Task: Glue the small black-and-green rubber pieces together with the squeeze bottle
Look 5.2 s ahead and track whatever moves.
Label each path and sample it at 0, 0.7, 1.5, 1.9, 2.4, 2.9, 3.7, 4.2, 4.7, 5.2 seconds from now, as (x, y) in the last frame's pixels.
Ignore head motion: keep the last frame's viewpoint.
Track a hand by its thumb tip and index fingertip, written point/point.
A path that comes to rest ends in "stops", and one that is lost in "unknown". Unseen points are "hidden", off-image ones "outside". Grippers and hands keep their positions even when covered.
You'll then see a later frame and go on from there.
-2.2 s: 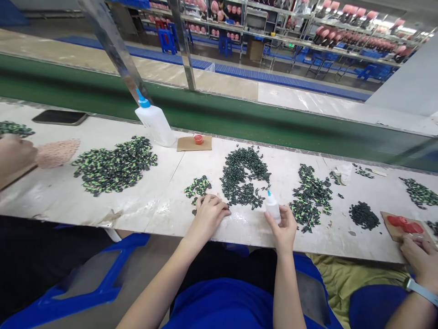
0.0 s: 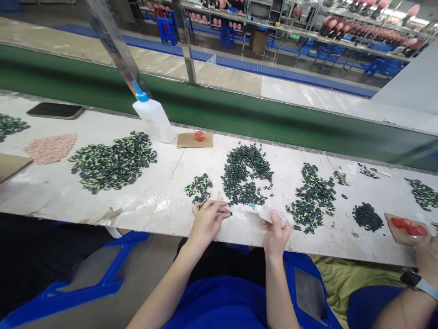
small clear squeeze bottle with blue tip: (268, 214) (282, 200) (282, 200) (282, 200) (282, 200) (282, 200) (282, 200) (282, 200) (280, 208) (269, 219)
black-and-green rubber piece: (230, 213) (230, 213) (235, 212) (238, 215) (239, 218) (244, 222) (270, 219) hidden hidden hidden
small dark rubber piece: hidden (266, 208) (246, 214) (241, 215) (241, 218) (246, 222) (272, 219) hidden hidden hidden
black-and-green rubber piece: hidden hidden hidden hidden hidden hidden hidden (209, 218) (220, 216) (229, 214)
left hand: (224, 212)/(228, 208) (224, 211)/(228, 215) (228, 210)/(235, 211) (232, 213)/(240, 213) (232, 216)/(241, 217) (233, 218)/(246, 220) (218, 209)/(225, 197) (210, 218)/(211, 216) (220, 219)/(225, 220) (224, 217)/(226, 217)
right hand: (272, 210)/(266, 216) (270, 207)/(271, 207) (249, 215)/(246, 213) (243, 217)/(240, 215) (242, 221)/(241, 221) (244, 227)/(247, 213) (271, 223)/(271, 215) (274, 207)/(290, 197) (268, 208)/(280, 207) (267, 215)/(264, 217)

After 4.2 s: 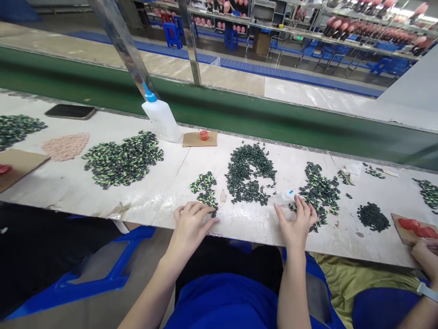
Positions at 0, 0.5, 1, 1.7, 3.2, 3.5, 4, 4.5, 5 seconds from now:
small clear squeeze bottle with blue tip: (285, 197) (283, 205) (272, 216) (255, 212) (293, 200) stops
black-and-green rubber piece: (214, 215) (223, 213) (232, 212) stops
left hand: (214, 214)/(215, 213) (224, 215)/(228, 217) (227, 214)/(230, 215) (228, 212)/(230, 214) (229, 212)/(232, 211) (229, 212)/(233, 214) (228, 214)/(231, 214) (227, 212)/(230, 213) (230, 213)/(235, 210)
right hand: (277, 205)/(293, 195) (271, 206)/(282, 205) (270, 213)/(267, 214) (253, 209)/(252, 218) (283, 199)/(300, 201) (284, 205)/(294, 202) (264, 206)/(259, 204) (260, 199)/(253, 199) (258, 200)/(254, 201)

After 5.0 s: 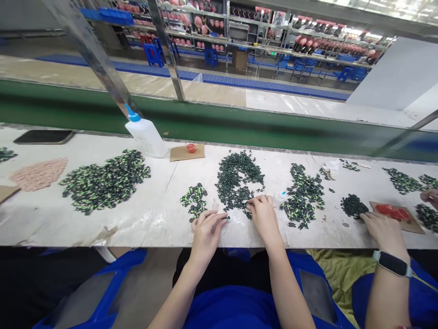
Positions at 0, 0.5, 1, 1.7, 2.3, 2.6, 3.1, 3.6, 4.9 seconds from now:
small clear squeeze bottle with blue tip: (279, 197) (279, 197) (279, 197) (279, 197) (279, 197) (279, 197) (276, 199) (274, 217) (254, 217)
black-and-green rubber piece: (228, 218) (232, 215) (235, 214) (238, 221) (246, 224) hidden hidden hidden hidden
small dark rubber piece: hidden (245, 209) (238, 214) (240, 221) (248, 223) hidden hidden hidden hidden
left hand: (223, 220)/(228, 217) (227, 216)/(232, 213) (230, 216)/(237, 213) (229, 219)/(239, 219) (229, 221)/(234, 213) (196, 208)/(198, 206) (209, 217)/(210, 221) (231, 220)/(235, 222) (229, 220)/(231, 217)
right hand: (249, 204)/(246, 205) (247, 207)/(241, 202) (239, 215)/(236, 214) (238, 223)/(242, 217) (249, 225)/(253, 215) (302, 204)/(305, 207) (270, 202)/(278, 198) (274, 215)/(270, 214) (251, 214)/(254, 223)

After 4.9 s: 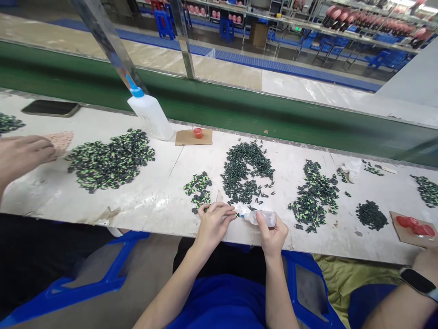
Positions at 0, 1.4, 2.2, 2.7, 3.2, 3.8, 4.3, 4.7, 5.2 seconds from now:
small clear squeeze bottle with blue tip: (261, 218) (284, 202) (280, 197) stops
black-and-green rubber piece: (237, 215) (237, 216) (237, 213) (243, 215) (242, 216) (243, 223) (245, 223) (248, 223) (295, 210)
small dark rubber piece: hidden hidden hidden (260, 212) (245, 216) (245, 223) (248, 222) (250, 223) (298, 210)
left hand: (232, 215)/(235, 212) (232, 215)/(236, 212) (231, 213)/(235, 214) (238, 215)/(243, 214) (236, 216)/(243, 216) (235, 220)/(244, 223) (240, 223)/(245, 222) (244, 226)/(248, 224) (218, 204)/(220, 199)
right hand: (258, 212)/(259, 222) (275, 201)/(290, 203) (262, 212)/(257, 214) (263, 213)/(258, 208) (246, 219)/(242, 214) (244, 224)/(248, 215) (247, 226)/(251, 212) (253, 228)/(252, 217) (297, 214)/(296, 209)

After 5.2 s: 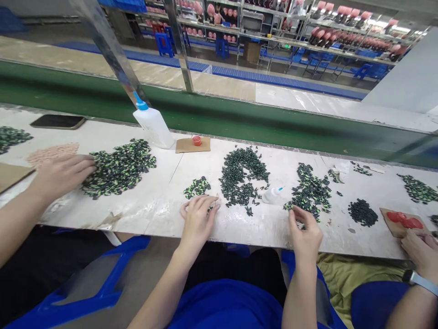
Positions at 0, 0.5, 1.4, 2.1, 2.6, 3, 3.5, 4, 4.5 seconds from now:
small clear squeeze bottle with blue tip: (274, 194) (273, 194) (270, 218) (255, 218) (254, 218) (254, 219) (259, 218) (284, 199) (281, 200)
black-and-green rubber piece: hidden hidden (224, 212) (231, 217) stops
left hand: (217, 206)/(219, 201) (208, 208)/(216, 210) (219, 210)/(224, 212) (225, 216)/(229, 214) (227, 215)/(228, 215) (227, 217)/(228, 215) (227, 216)/(228, 216) (226, 216)/(229, 214) (228, 216)/(231, 219)
right hand: (291, 212)/(290, 208) (264, 196)/(273, 194) (267, 215)/(266, 218) (250, 216)/(252, 218) (250, 214)/(251, 219) (250, 214)/(251, 220) (258, 212)/(258, 219) (276, 198)/(292, 198) (262, 206)/(256, 199)

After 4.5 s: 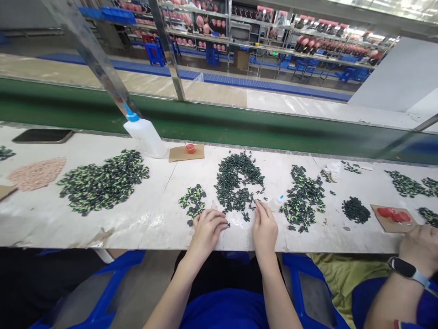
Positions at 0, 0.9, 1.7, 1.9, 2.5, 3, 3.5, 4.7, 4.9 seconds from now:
black-and-green rubber piece: (228, 225) (226, 221) (234, 216) (235, 219) (234, 223) (240, 225) (242, 227) (302, 211) (299, 210)
small dark rubber piece: hidden hidden (240, 216) (238, 219) (237, 223) (242, 225) (244, 227) hidden hidden
left hand: (224, 223)/(227, 225) (220, 222)/(224, 221) (229, 218)/(234, 215) (229, 220)/(234, 216) (228, 222)/(235, 223) (236, 228)/(241, 225) (238, 230)/(242, 228) (210, 225)/(208, 216) (213, 226)/(212, 217)
right hand: (258, 210)/(252, 203) (249, 206)/(248, 204) (242, 218)/(239, 216) (240, 219)/(239, 219) (239, 225)/(238, 227) (242, 228)/(243, 220) (242, 232)/(245, 218) (300, 210)/(300, 209) (297, 208)/(294, 208)

